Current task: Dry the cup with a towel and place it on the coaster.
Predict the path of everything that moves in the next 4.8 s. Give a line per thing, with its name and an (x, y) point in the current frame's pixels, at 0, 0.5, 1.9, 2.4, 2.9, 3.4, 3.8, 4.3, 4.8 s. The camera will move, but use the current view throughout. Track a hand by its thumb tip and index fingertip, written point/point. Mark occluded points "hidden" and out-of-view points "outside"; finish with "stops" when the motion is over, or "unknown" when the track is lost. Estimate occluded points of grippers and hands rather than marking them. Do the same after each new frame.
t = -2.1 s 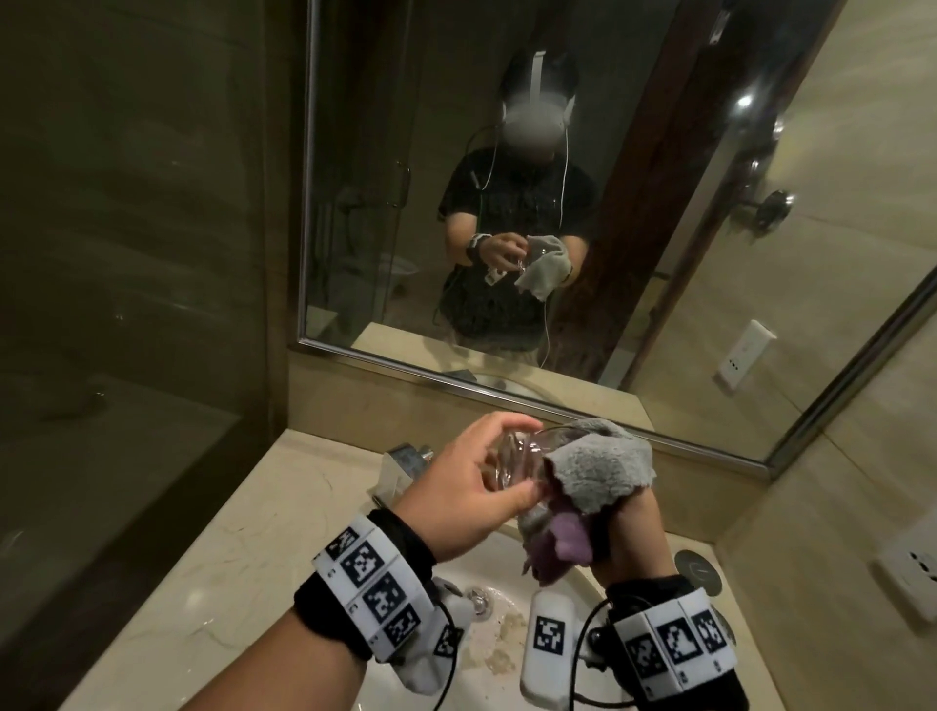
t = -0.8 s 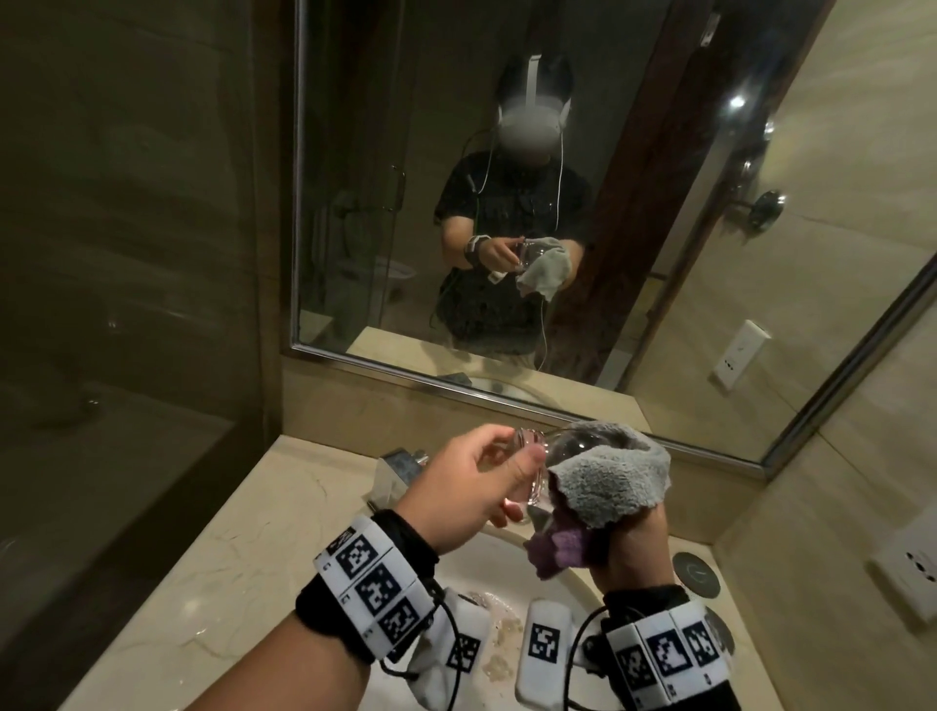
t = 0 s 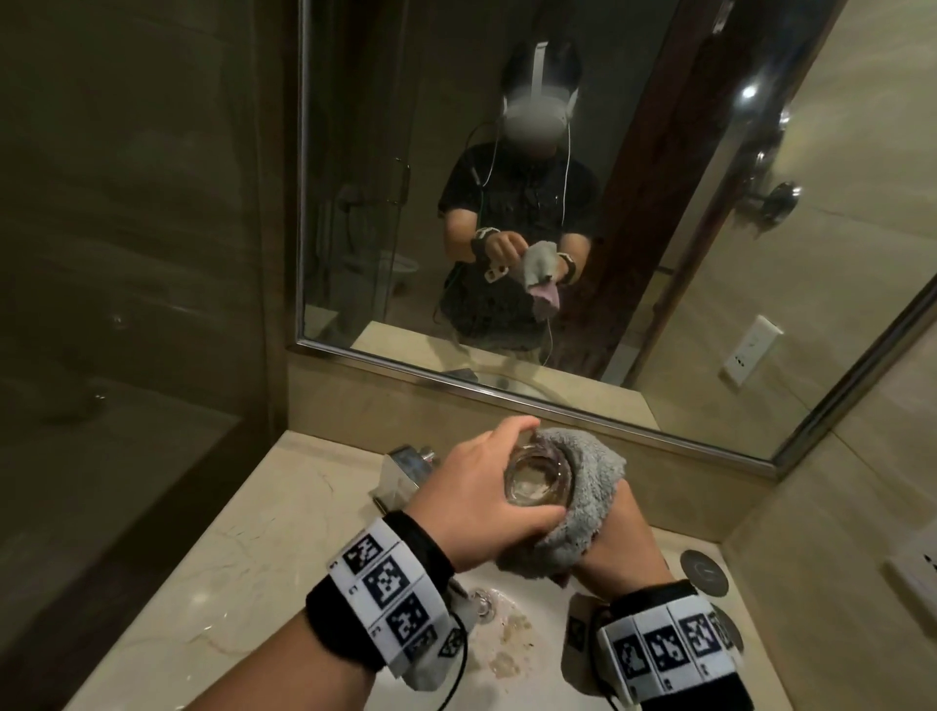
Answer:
clear drinking glass: (537, 472) (571, 442) (543, 469) (585, 472) (609, 504) (623, 507) (617, 505) (610, 510) (620, 516)
grey and purple towel: (583, 501) (600, 471) (594, 484) (619, 497) (634, 530) (641, 539) (634, 539) (634, 537) (640, 552)
left hand: (565, 505)/(545, 412) (536, 432)/(557, 466) (554, 441)/(540, 430) (608, 467)/(575, 427) (658, 555)/(651, 464) (679, 536)/(652, 457) (677, 512)/(618, 455) (678, 513)/(618, 468) (671, 565)/(645, 479)
right hand: (510, 519)/(519, 471) (597, 493)/(577, 447) (591, 461)/(581, 438) (611, 489)/(601, 466) (638, 500)/(613, 486) (653, 504)/(623, 493) (642, 502)/(620, 491) (629, 518)/(639, 523) (650, 503)/(614, 503)

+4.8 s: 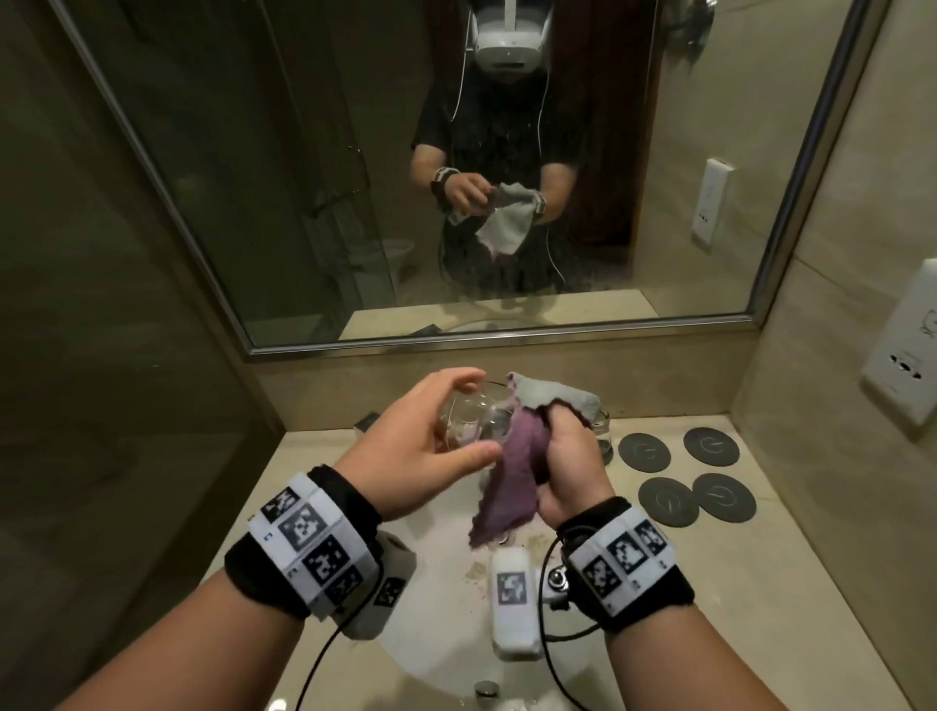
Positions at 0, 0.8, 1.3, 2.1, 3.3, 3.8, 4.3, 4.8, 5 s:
clear drinking glass: (480, 415) (474, 433) (468, 432) (468, 442) (477, 424) (539, 455) (635, 431) stops
grey and purple towel: (526, 443) (520, 456) (514, 444) (518, 465) (504, 469) (553, 503) (515, 502) (483, 513) (473, 516)
left hand: (503, 445)/(488, 373) (497, 476)/(493, 382) (481, 419)/(461, 379) (477, 471)/(455, 400) (438, 425)/(473, 442) (511, 449)/(533, 462) (479, 461)/(507, 480) (445, 482)/(470, 493) (434, 488)/(459, 498)
right hand: (520, 395)/(497, 405) (516, 401)/(496, 407) (518, 419)/(509, 419) (519, 408)/(497, 414) (540, 431)/(540, 405) (553, 453)/(560, 428) (631, 424)/(659, 402) (630, 430)/(654, 407) (624, 431)/(652, 407)

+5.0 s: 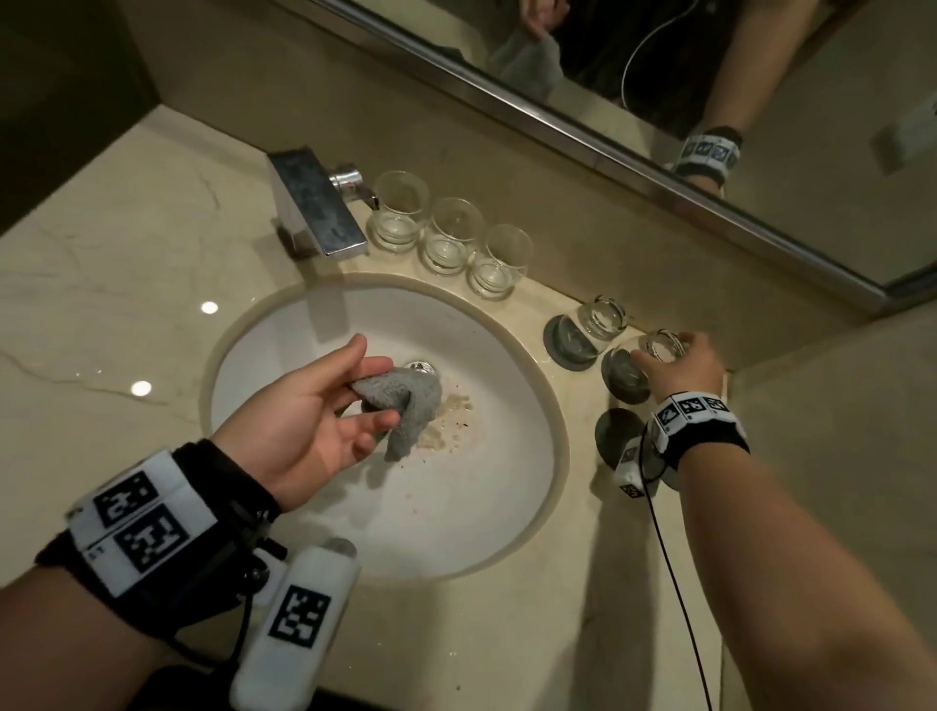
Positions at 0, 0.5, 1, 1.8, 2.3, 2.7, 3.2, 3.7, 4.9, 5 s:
grey and purple towel: (407, 400) (351, 375) (235, 366) (274, 378) (273, 436) (290, 415) (304, 454) (440, 446) (457, 519) (488, 481)
clear drinking glass: (499, 262) (499, 262) (498, 277) (442, 334) (298, 341) (283, 351) (315, 392) (326, 336) (458, 426) (456, 429)
left hand: (364, 338)/(397, 361) (307, 309)/(345, 334) (173, 305)/(228, 326) (227, 291)/(272, 319) (265, 272)/(310, 321) (245, 260)/(303, 315) (318, 321)/(352, 374) (322, 246)/(339, 302) (463, 352)/(444, 355) (452, 323)/(434, 379)
right hand: (633, 351)/(680, 338) (542, 269)/(555, 254) (501, 293)/(500, 297) (470, 376)/(464, 361) (378, 369)/(353, 364) (334, 388)/(332, 380) (352, 388)/(346, 375) (374, 515)/(370, 454) (429, 488)/(414, 442) (423, 496)/(414, 481)

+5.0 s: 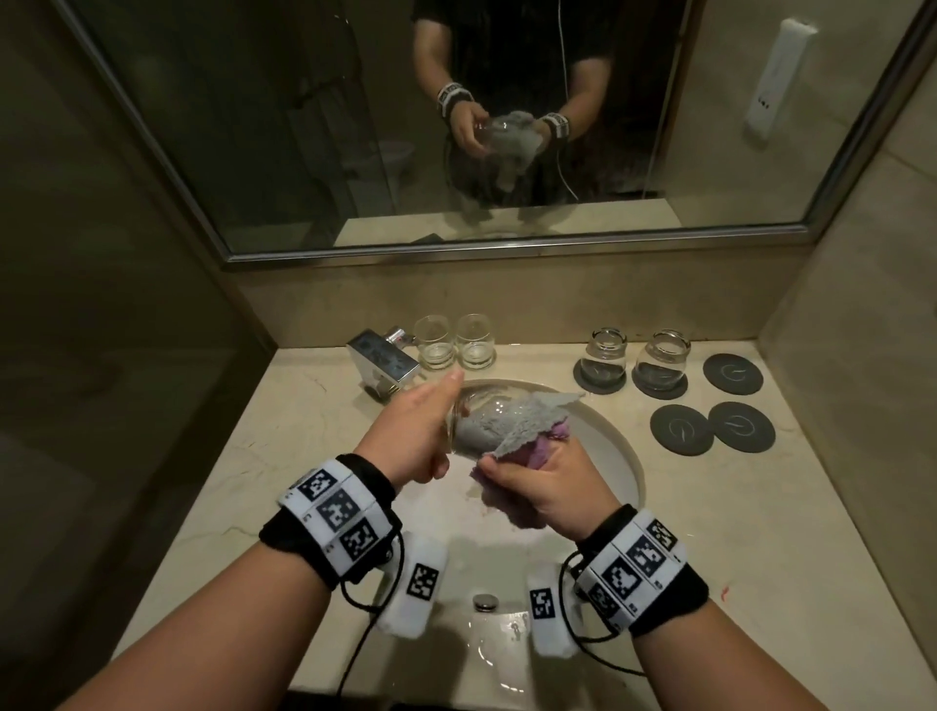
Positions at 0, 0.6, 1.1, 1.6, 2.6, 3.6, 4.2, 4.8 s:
grey and purple towel: (520, 440) (510, 480) (514, 456) (496, 489) (499, 485) (513, 468) (508, 487) (513, 498)
clear drinking glass: (489, 418) (500, 419) (483, 427) (486, 427) (484, 433) (480, 451) (479, 434) (483, 434)
left hand: (460, 361)/(471, 402) (469, 381)/(475, 393) (444, 370)/(466, 409) (451, 381)/(453, 407) (431, 386)/(444, 418) (443, 392)/(465, 435) (437, 371)/(474, 418) (463, 393)/(465, 408)
right hand: (480, 452)/(483, 464) (494, 434)/(478, 420) (478, 451)/(474, 469) (483, 433)/(460, 419) (479, 450)/(461, 439) (475, 475)/(473, 483) (480, 462)/(473, 459) (494, 446)/(472, 426)

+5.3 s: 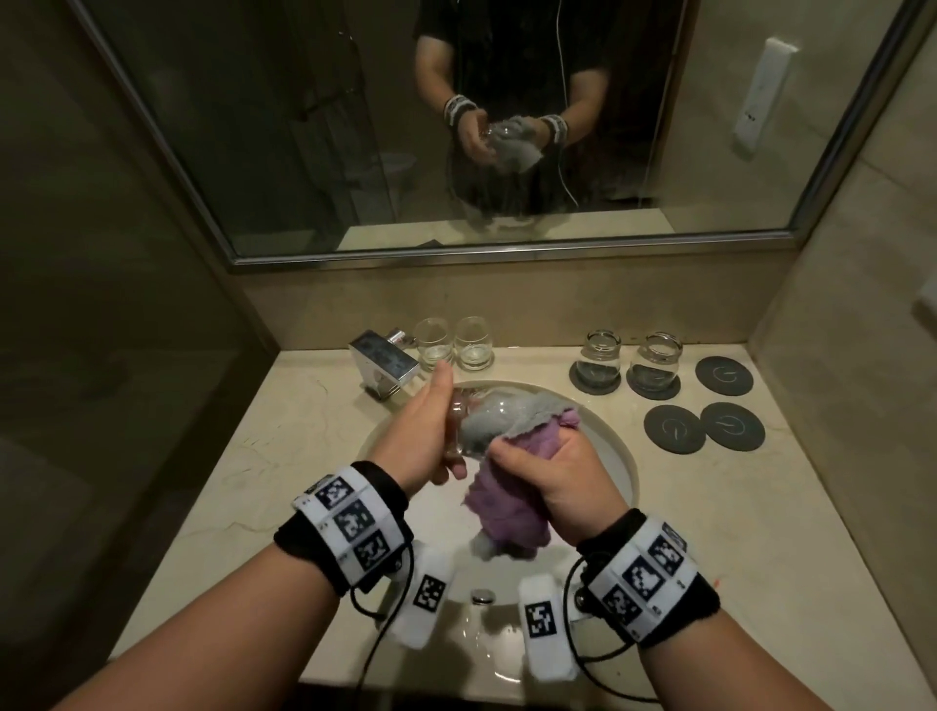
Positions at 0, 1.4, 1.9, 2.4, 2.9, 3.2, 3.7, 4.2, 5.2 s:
grey and purple towel: (515, 469) (513, 414) (524, 423) (506, 427) (440, 420) (404, 422) (407, 429) (391, 418) (398, 444)
clear drinking glass: (490, 421) (474, 426) (479, 421) (460, 419) (387, 387) (374, 416) (380, 412) (370, 420) (373, 400)
left hand: (452, 364)/(485, 407) (465, 376)/(484, 428) (464, 386)/(478, 398) (462, 372)/(468, 366) (381, 358)/(399, 344) (349, 365)/(378, 376) (362, 365)/(385, 381) (353, 358)/(397, 406) (378, 383)/(393, 369)
right hand: (490, 439)/(481, 425) (485, 450)/(480, 419) (495, 421)/(497, 406) (487, 397)/(483, 382) (424, 354)/(410, 371) (390, 385)/(377, 382) (399, 369)/(391, 383) (389, 388)/(391, 392) (389, 364)/(381, 388)

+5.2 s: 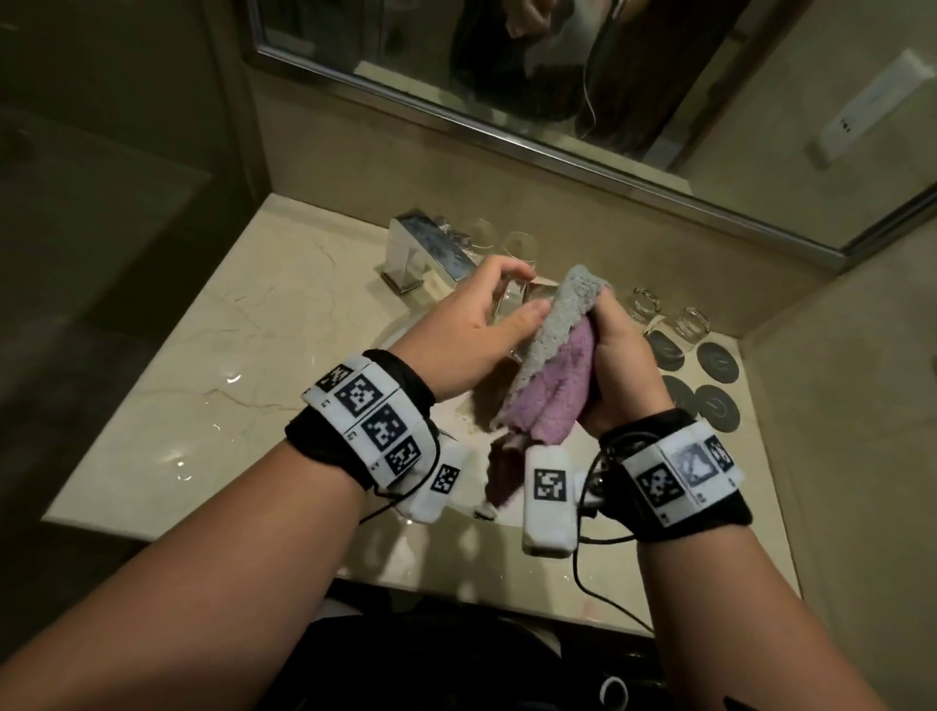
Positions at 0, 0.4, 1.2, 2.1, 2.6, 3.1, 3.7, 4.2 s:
grey and purple towel: (550, 369) (546, 372) (540, 354) (543, 345) (527, 363) (563, 337) (564, 322) (545, 347)
clear drinking glass: (521, 311) (520, 305) (510, 317) (501, 318) (514, 291) (537, 307) (544, 300) (548, 314)
left hand: (549, 295)/(536, 278) (544, 282)/(530, 274) (512, 252)/(517, 283) (516, 274)/(521, 284) (524, 297)/(525, 283) (552, 333)/(540, 295) (520, 274)/(523, 296) (513, 259)/(516, 257)
right hand: (565, 276)/(546, 300) (561, 288)/(532, 299) (550, 299)/(540, 298) (532, 304)/(526, 315) (524, 317)/(497, 326) (507, 370)/(516, 301) (525, 346)/(538, 293) (552, 341)/(553, 296)

